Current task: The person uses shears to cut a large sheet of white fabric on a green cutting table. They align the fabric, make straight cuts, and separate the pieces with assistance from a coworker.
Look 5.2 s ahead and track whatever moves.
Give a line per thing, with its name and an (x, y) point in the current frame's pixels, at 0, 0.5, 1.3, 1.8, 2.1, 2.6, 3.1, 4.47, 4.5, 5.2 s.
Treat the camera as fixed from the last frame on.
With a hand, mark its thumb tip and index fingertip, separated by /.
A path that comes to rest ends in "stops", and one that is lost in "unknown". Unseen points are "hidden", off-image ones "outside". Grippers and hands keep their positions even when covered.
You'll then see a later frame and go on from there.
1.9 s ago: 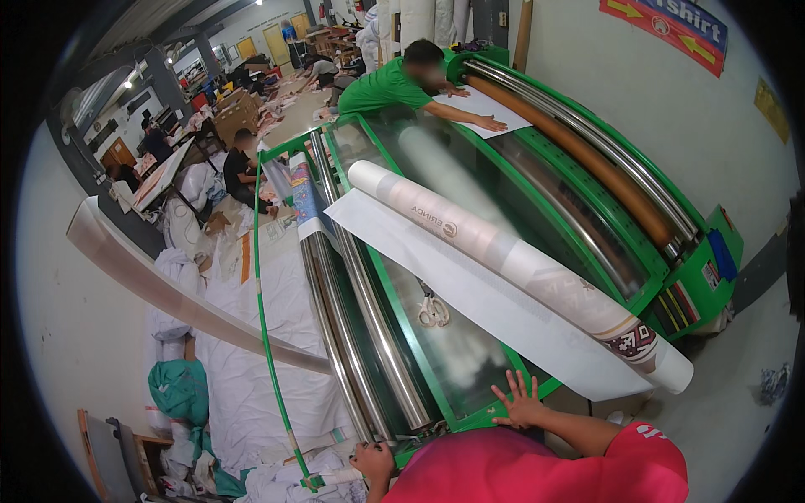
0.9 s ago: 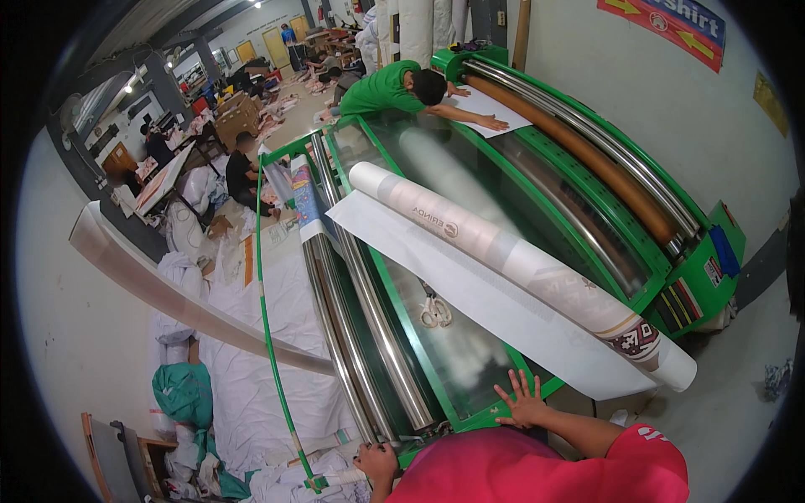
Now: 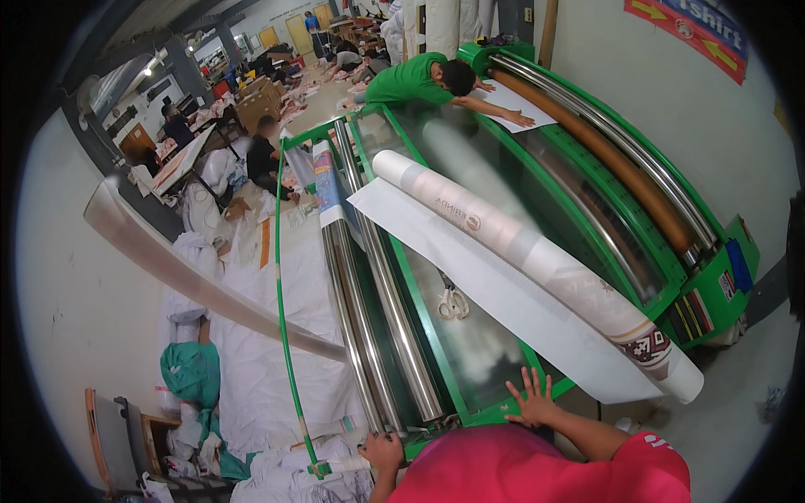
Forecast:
large roll of white printed transfer paper: (533, 255) (533, 255) (533, 255) (533, 255) (533, 255) (533, 255) (533, 255) (533, 255) (533, 255) (556, 286)
left hand: (392, 436)/(388, 437) (393, 436)/(386, 436) (393, 436)/(387, 436) (393, 436)/(387, 436) (393, 436)/(387, 436) (393, 436)/(388, 437) (394, 435)/(388, 437) (373, 429)/(368, 432) (372, 428)/(367, 431) (413, 409)/(398, 403)

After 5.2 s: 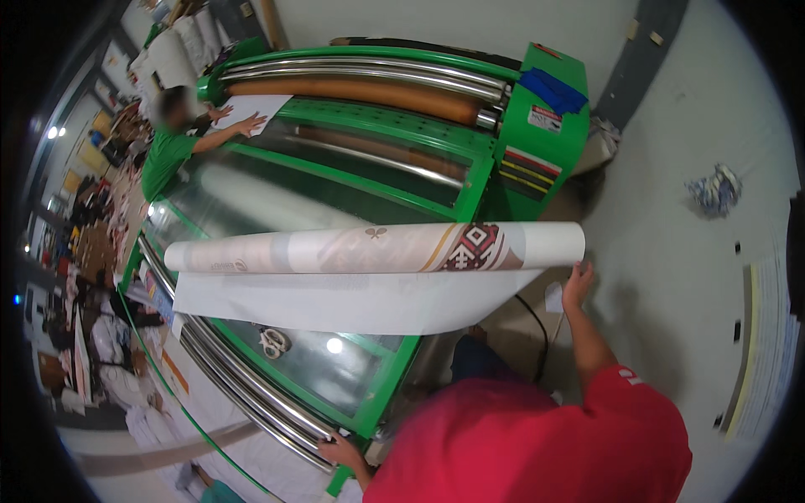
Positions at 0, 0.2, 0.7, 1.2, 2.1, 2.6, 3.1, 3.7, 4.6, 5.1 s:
large roll of white printed transfer paper: (358, 249) (352, 258) (331, 267) (327, 261) (318, 268) (323, 253) (325, 269) (322, 274) (318, 269) (304, 271)
left hand: (332, 433)/(320, 436) (350, 407)/(326, 413) (453, 348)/(445, 343) (440, 340)/(433, 337) (403, 313)/(363, 316) (435, 242)/(395, 237) (460, 300)/(419, 294) (475, 319)/(429, 297) (476, 262)/(461, 249) (433, 341)/(406, 338)
right hand: (580, 261)/(589, 262) (577, 247)/(573, 248) (573, 245)/(566, 249) (551, 247)/(537, 253) (521, 273)/(505, 280) (520, 271)/(504, 279) (519, 274)/(502, 280) (511, 274)/(492, 282) (481, 284)/(468, 290) (472, 301)/(460, 313)

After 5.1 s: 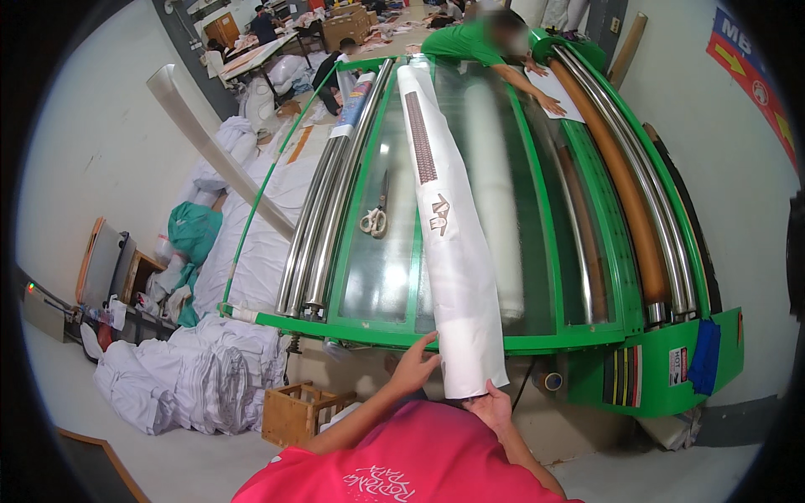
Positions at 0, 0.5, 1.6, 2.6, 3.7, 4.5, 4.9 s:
large roll of white printed transfer paper: (452, 220) (435, 200) (413, 183) stops
left hand: (440, 358)/(433, 333) (437, 348)/(419, 308) (329, 294)/(323, 276) (317, 317)/(312, 313) (317, 312)/(310, 301) (317, 313)/(312, 307) (317, 312)/(312, 312)
right hand: (488, 379)/(473, 372) (466, 360)/(453, 353) (445, 329)/(473, 318) (468, 366)/(495, 318) (463, 352)/(484, 313) stops

